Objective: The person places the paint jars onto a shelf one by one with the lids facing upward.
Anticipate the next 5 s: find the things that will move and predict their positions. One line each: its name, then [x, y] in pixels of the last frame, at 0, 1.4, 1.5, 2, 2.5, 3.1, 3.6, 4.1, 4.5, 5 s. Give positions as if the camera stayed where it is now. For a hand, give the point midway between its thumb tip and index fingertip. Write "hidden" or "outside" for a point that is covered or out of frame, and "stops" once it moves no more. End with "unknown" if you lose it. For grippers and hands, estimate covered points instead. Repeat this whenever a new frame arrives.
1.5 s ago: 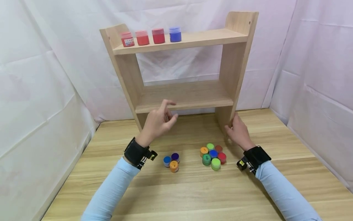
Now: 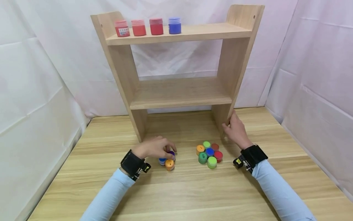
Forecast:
dark purple paint jar: [172, 155] [170, 148] [170, 147] [170, 147] [172, 146] [174, 146] [175, 144] [176, 141] [176, 139] [177, 137]
left hand: [175, 157] [174, 150] [173, 150] [172, 149] [174, 149] [176, 147] [177, 145] [177, 143] [177, 141] [178, 139]

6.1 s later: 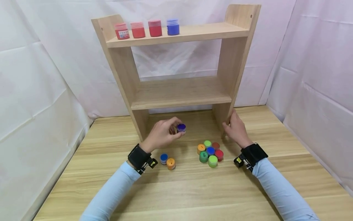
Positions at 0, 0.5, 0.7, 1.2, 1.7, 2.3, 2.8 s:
dark purple paint jar: [181, 129] [183, 124] [183, 121] [185, 111] [185, 97] [188, 78] [193, 68]
left hand: [183, 131] [184, 125] [184, 122] [186, 112] [187, 97] [190, 77] [195, 66]

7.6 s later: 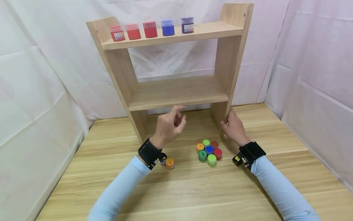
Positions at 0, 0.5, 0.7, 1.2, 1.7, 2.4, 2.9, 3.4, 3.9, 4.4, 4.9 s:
orange paint jar: [170, 163] [170, 163] [170, 163] [170, 163] [169, 164] [170, 161] [176, 156] [176, 150] stops
left hand: [184, 113] [183, 144] [182, 150] [182, 160] [179, 163] [172, 166] [179, 158] [179, 153] stops

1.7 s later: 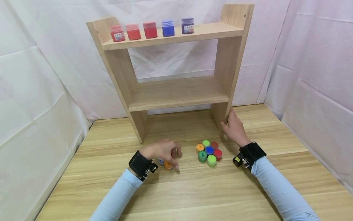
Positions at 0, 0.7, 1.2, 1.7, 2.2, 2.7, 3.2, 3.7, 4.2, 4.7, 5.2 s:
orange paint jar: [169, 165] [170, 162] [176, 156] [175, 151] [176, 149] [176, 149] [176, 148] [178, 147] [181, 142] [185, 128] [186, 108]
left hand: [179, 163] [172, 167] [179, 159] [179, 153] [178, 151] [179, 152] [178, 151] [180, 149] [182, 144] [186, 130] [188, 108]

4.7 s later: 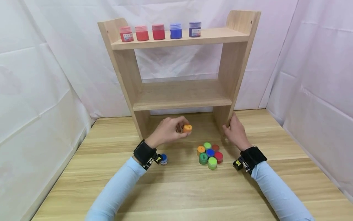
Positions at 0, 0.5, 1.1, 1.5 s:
orange paint jar: [188, 130] [190, 110] [204, 85] [209, 62]
left hand: [189, 131] [192, 110] [206, 85] [211, 60]

